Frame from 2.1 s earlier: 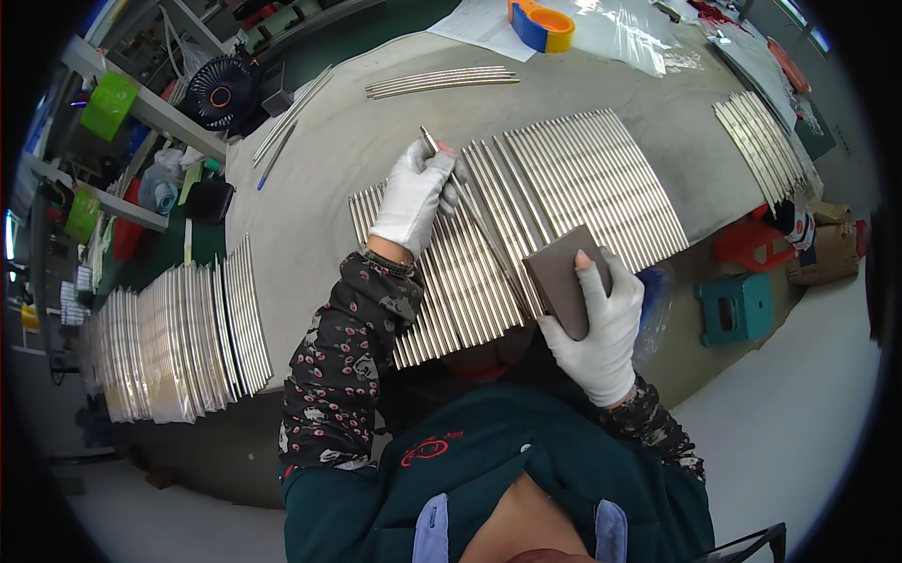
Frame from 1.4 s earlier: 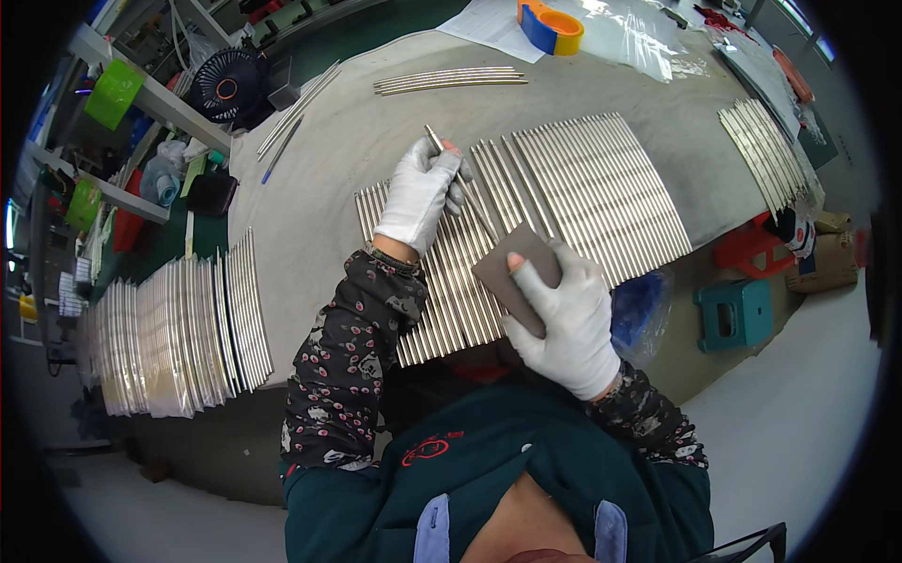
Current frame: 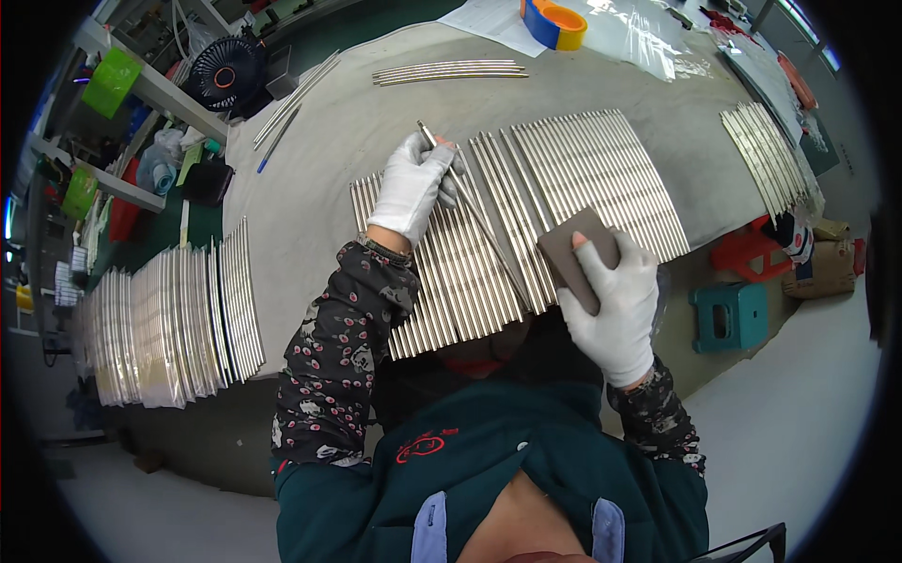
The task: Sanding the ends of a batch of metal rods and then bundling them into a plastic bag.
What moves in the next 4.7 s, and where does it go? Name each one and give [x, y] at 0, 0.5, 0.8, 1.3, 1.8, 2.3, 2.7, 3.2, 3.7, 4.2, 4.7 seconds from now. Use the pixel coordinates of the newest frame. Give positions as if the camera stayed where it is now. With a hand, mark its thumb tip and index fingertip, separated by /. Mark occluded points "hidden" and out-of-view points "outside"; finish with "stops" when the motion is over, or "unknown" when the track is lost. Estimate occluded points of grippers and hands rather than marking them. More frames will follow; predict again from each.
brown sanding block: [581, 258] [617, 275] [601, 287] [561, 236] [615, 236] [592, 236] [592, 207] [589, 197] [671, 216] [693, 235] [704, 170]
left hand: [450, 142]/[449, 144] [476, 156]/[445, 132] [493, 201]/[492, 159] unknown
right hand: [566, 293]/[582, 239] [600, 316]/[624, 254] [588, 329]/[607, 267] [554, 273]/[565, 221] [603, 274]/[620, 220] [580, 275]/[596, 223] [584, 238]/[597, 191] [573, 235]/[585, 186] [658, 237]/[678, 198] [677, 257]/[701, 217] [693, 184]/[711, 156]

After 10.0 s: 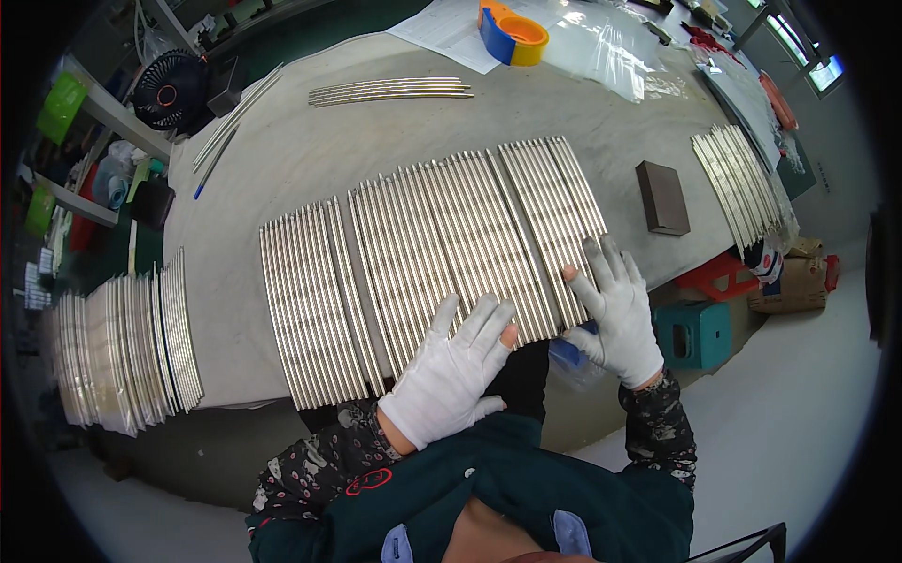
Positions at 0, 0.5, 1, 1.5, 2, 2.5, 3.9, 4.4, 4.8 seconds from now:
single metal rod: hidden hidden hidden hidden hidden hidden [453, 259] [451, 255] [490, 237]
left hand: [500, 409]/[509, 327] [509, 404]/[519, 325] [520, 397]/[533, 317] [523, 393]/[537, 318] [492, 423]/[513, 358] [472, 410]/[485, 341] [435, 177]/[430, 151] [424, 164]/[408, 147] [466, 138]/[460, 131]
right hand: [557, 335]/[567, 266] [556, 334]/[569, 264] [564, 328]/[575, 262] [559, 329]/[580, 258] [515, 386]/[528, 301] [499, 400]/[500, 333] [490, 341]/[495, 337] [484, 339]/[489, 334] [507, 344]/[513, 342]

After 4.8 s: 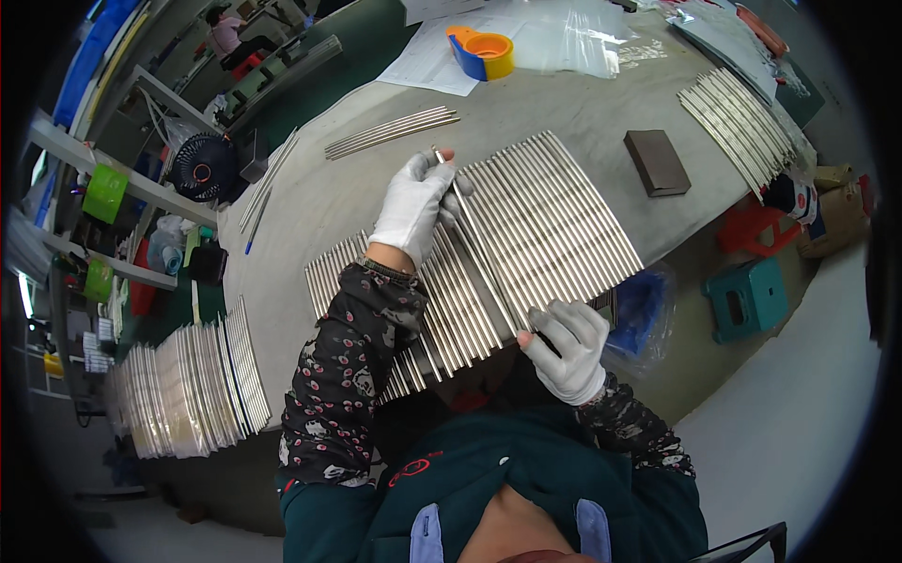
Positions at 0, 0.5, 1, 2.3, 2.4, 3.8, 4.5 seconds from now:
brown sanding block: [657, 162] [657, 162] [653, 160] [645, 238] [647, 235] [639, 225] [639, 231]
single metal rod: [483, 239] [611, 203] stops
left hand: [451, 160]/[448, 155] [572, 135]/[571, 141] [575, 137]/[572, 144] stops
right hand: [527, 334]/[527, 329] [655, 288]/[658, 276] [639, 181]/[658, 145] [632, 274]/[637, 228] [645, 264]/[653, 220] [639, 253]/[644, 207] [650, 248]/[655, 203]

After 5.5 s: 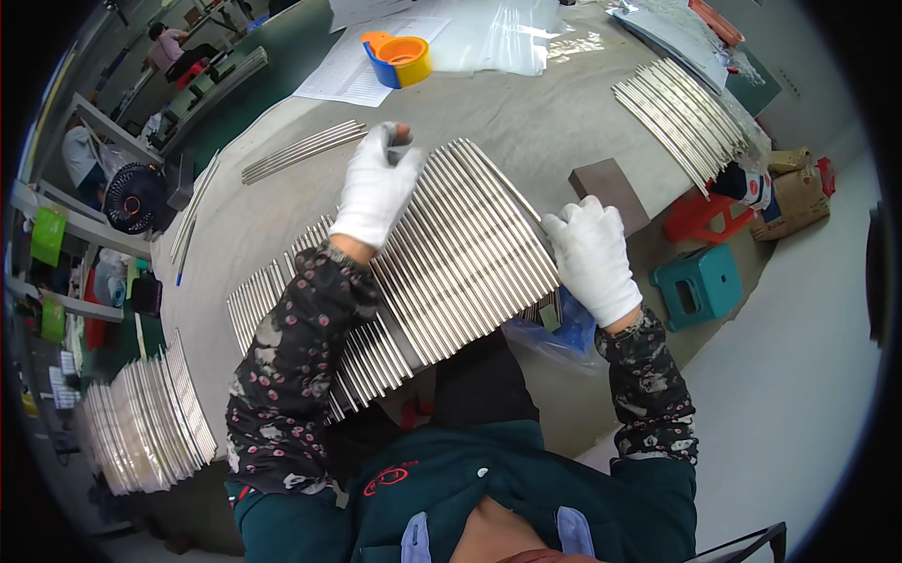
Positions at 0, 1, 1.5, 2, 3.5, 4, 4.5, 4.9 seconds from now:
large batch of metal rods: [395, 279] [383, 292] [358, 311] stops
left hand: [421, 155]/[403, 135] [334, 412]/[316, 358] [272, 422]/[249, 359] [230, 381]/[208, 346] [239, 383]/[218, 347] [239, 382]/[218, 347] unknown
right hand: [558, 236]/[553, 226] [385, 399]/[358, 336] [464, 286]/[458, 213] [409, 371]/[398, 286] [480, 328]/[485, 266] [502, 316]/[504, 268] [501, 318]/[507, 278] [492, 333]/[499, 297]

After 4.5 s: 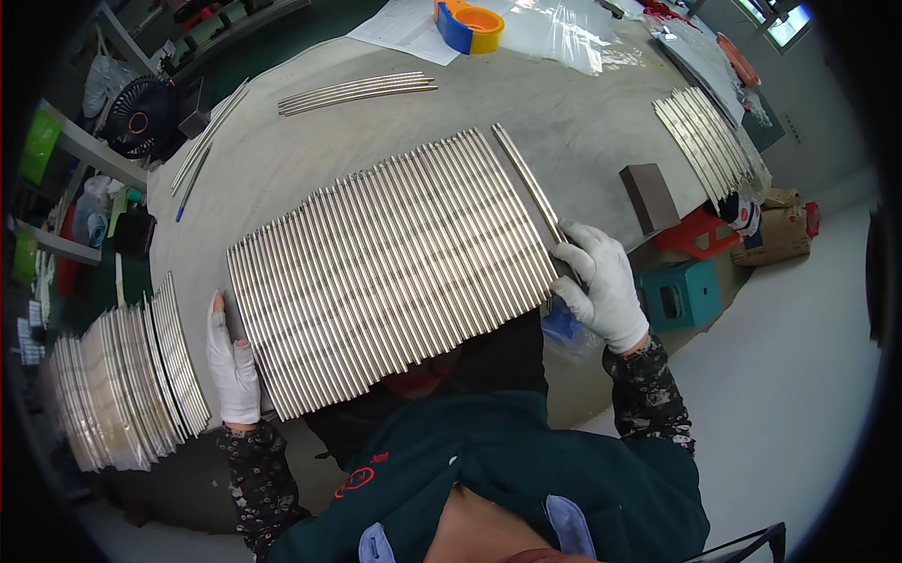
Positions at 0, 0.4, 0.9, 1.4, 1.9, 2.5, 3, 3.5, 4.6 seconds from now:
right hand: [550, 288]/[560, 251] [541, 302]/[552, 267] [538, 312]/[545, 286] [533, 324]/[533, 294] [519, 336]/[514, 301] [505, 348]/[499, 313] [495, 354]/[484, 318] [484, 363]/[466, 326] [459, 377]/[433, 341]

